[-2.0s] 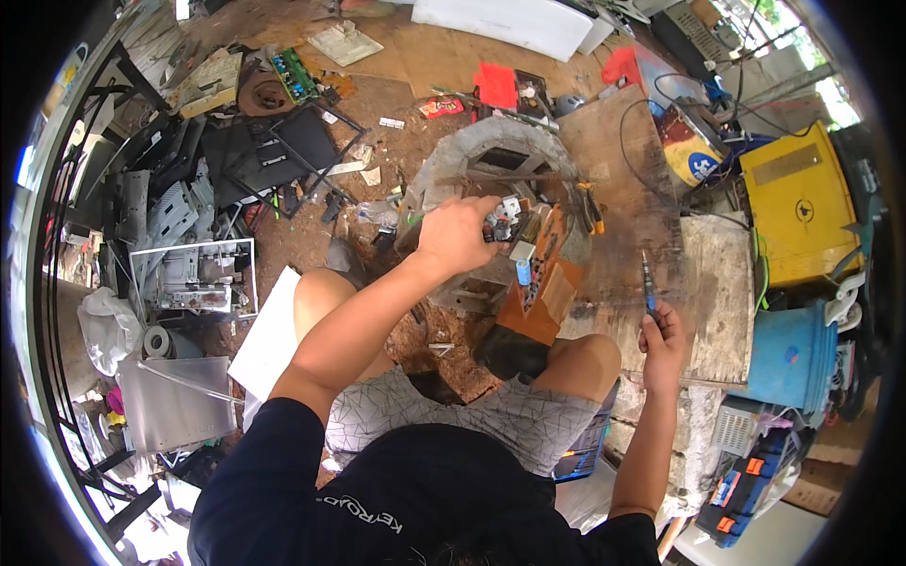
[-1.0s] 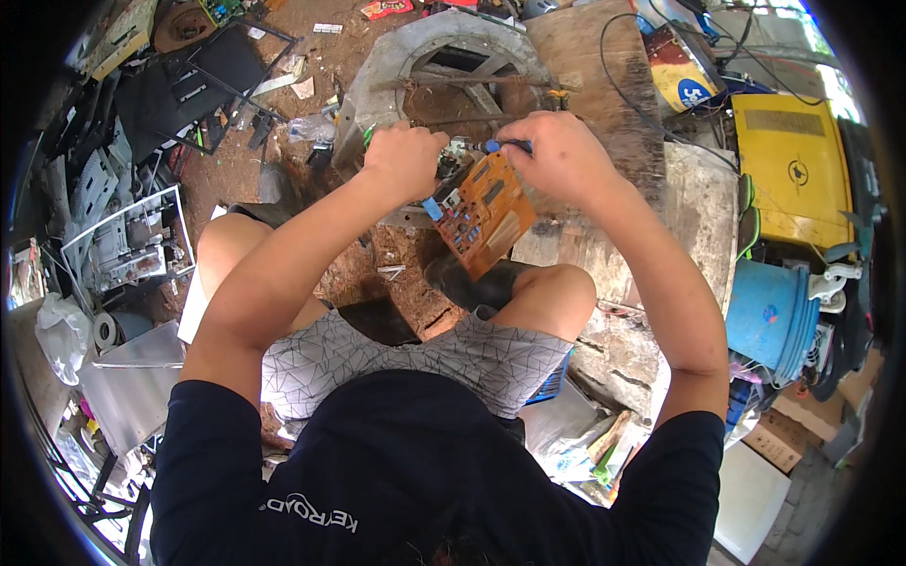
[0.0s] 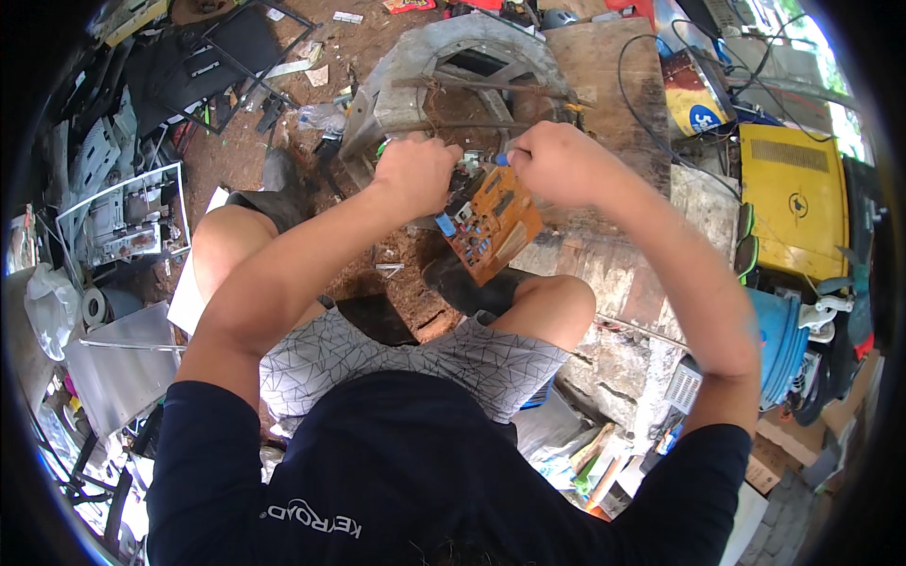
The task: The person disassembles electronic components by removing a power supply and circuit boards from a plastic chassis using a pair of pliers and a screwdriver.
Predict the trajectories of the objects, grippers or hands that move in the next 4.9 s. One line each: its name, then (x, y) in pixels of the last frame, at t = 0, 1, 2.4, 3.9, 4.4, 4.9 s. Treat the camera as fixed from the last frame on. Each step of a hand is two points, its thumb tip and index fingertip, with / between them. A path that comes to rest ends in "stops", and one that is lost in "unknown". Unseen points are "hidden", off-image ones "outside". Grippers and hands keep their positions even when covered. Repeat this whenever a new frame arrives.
printer mechanism with attached brown circuit boards: (483, 215) (483, 214) (439, 184) (467, 208) (479, 215) (477, 220)
orange-handled screwdriver: hidden hidden (516, 386) (546, 419) (576, 237) (518, 171)
left hand: (440, 195)/(445, 158) (443, 194)/(452, 158) (401, 164)/(411, 118) (414, 190)/(423, 140) (426, 201)/(428, 158) (428, 203)/(437, 166)
right hand: (522, 161)/(529, 165) (531, 168)/(529, 161) (499, 387)/(497, 381) (548, 410)/(537, 410) (589, 248)/(584, 229) (530, 181)/(535, 182)

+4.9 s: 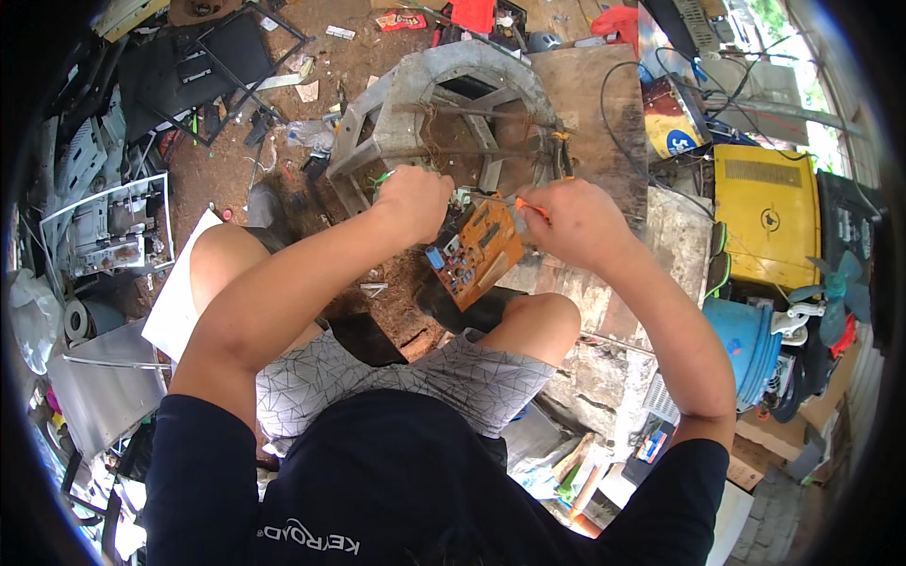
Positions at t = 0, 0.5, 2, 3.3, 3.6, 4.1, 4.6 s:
orange-handled screwdriver: (520, 204) (517, 201) (498, 182) (505, 189) (504, 190) (509, 188) hidden
right hand: (527, 212)/(530, 212) (529, 208)/(530, 205) (513, 194)/(522, 198) (535, 205)/(534, 191) (509, 198)/(515, 202) (523, 194)/(512, 169) (520, 196)/(522, 191)

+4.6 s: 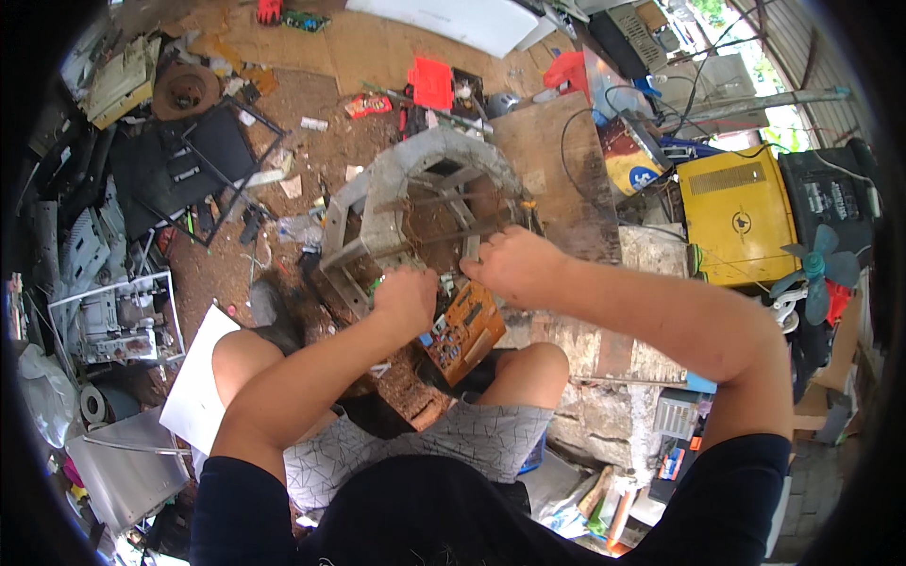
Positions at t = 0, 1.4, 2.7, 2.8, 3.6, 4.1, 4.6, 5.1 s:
orange-handled screwdriver: hidden (483, 274) (486, 278) (488, 278) (497, 310) (507, 328) (494, 261) (497, 270)
left hand: (419, 306)/(420, 285) (417, 307)/(413, 280) (421, 309)/(416, 280) (420, 309)/(416, 280) (419, 309)/(415, 279) (419, 308)/(417, 277) (445, 305)/(462, 288) (450, 307)/(481, 289)
right hand: (496, 279)/(497, 273) (495, 280)/(497, 263) (501, 276)/(495, 244) (500, 277)/(495, 246) (509, 326)/(515, 306) (503, 342)/(509, 328) (478, 265)/(485, 274) (480, 284)/(483, 290)

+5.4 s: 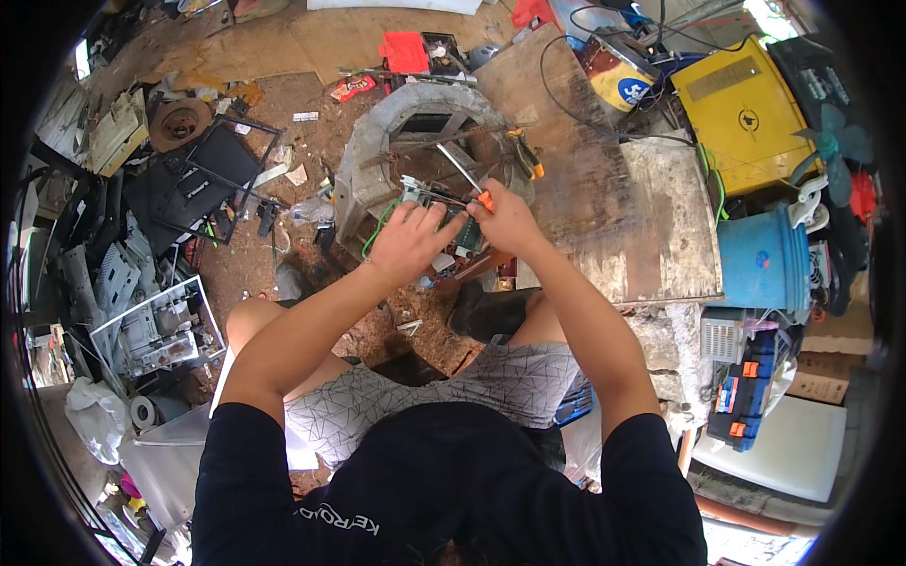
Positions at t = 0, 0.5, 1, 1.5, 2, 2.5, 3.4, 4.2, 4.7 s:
printer mechanism with attached brown circuit boards: (453, 238) (438, 230) (462, 237) (437, 242) (463, 155) (457, 183) (451, 180) stops
orange-handled screwdriver: (480, 192) (453, 225) (535, 243) (504, 235) (526, 163) (510, 223) (474, 221) (470, 220) (468, 216)
left hand: (436, 241)/(461, 216) (415, 236)/(416, 181) (414, 238)/(403, 199) (397, 248)/(402, 203) (400, 206)/(383, 160) (402, 244)/(402, 198) (407, 241)/(408, 201) stops
right hand: (471, 206)/(481, 197) (455, 226)/(456, 213) (526, 247)/(534, 233) (496, 246)/(499, 239) (529, 169)/(529, 157) (527, 232)/(519, 211) (489, 222)/(487, 220) (485, 229)/(494, 226) (474, 221)/(474, 212)

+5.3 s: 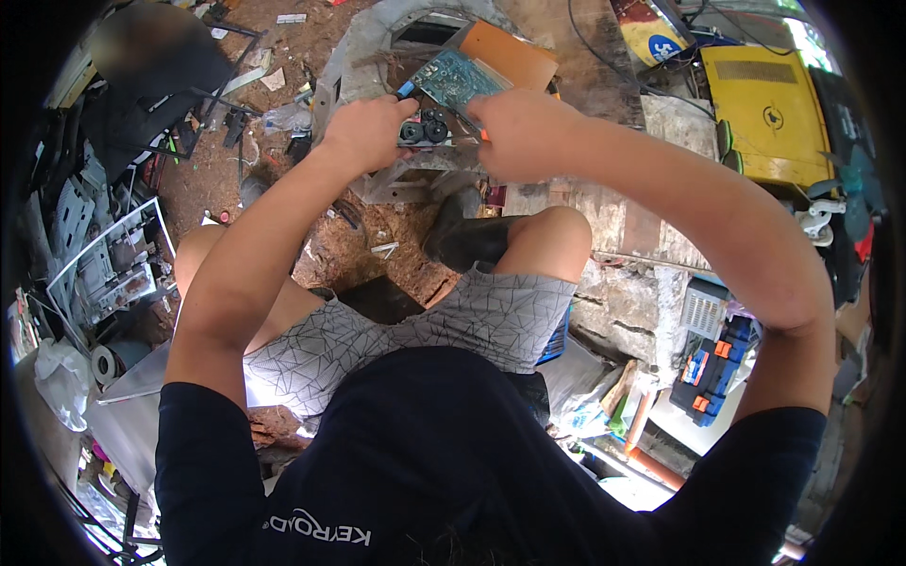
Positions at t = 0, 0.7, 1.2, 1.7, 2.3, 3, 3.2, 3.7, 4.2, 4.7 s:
orange-handled screwdriver: (483, 134) (482, 114) (473, 131) (480, 130) (487, 129) (492, 135) (497, 136) (493, 143) (447, 132) (478, 184)
left hand: (401, 152)/(407, 107) (402, 153)/(406, 111) (404, 152)/(406, 111) (402, 159)/(405, 113) (399, 156)/(401, 110) (398, 156)/(396, 112) (399, 154)/(398, 113) (400, 153)/(397, 110) (385, 139)/(395, 92) (395, 125)/(383, 83)
right hand: (491, 145)/(495, 138) (480, 133)/(492, 128) (494, 136)/(490, 123) (488, 137)/(469, 101) (503, 140)/(490, 102) (504, 142)/(499, 113) (512, 146)/(506, 124) (497, 155)/(504, 136) (433, 134)/(454, 119) (475, 201)/(486, 176)

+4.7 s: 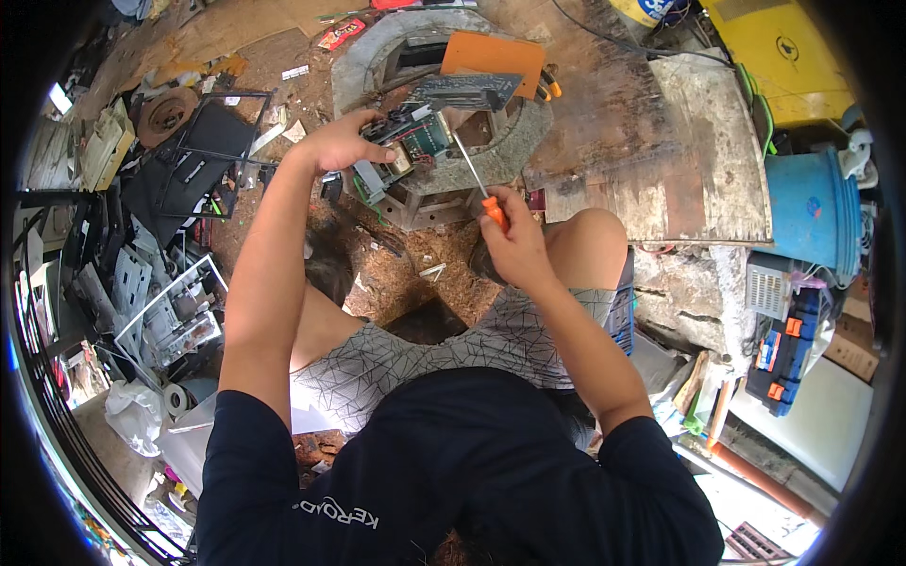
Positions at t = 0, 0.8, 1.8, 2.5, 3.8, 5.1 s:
printer mechanism with attached brown circuit boards: (436, 110) (434, 116) (434, 111) (428, 114) (416, 99) (447, 103)
orange-handled screwdriver: (486, 198) (472, 204) (477, 148) (463, 155) (471, 127) (472, 149)
left hand: (393, 159)/(378, 119) (393, 153)/(372, 128) (395, 155)/(376, 135) (398, 159)/(376, 132) (384, 138)/(372, 104) (375, 153)/(390, 107)
right hand: (485, 216)/(492, 188) (478, 223)/(477, 197) (446, 142)/(458, 147) (440, 140)/(444, 145) (455, 107)/(446, 113) (473, 113)/(457, 113)

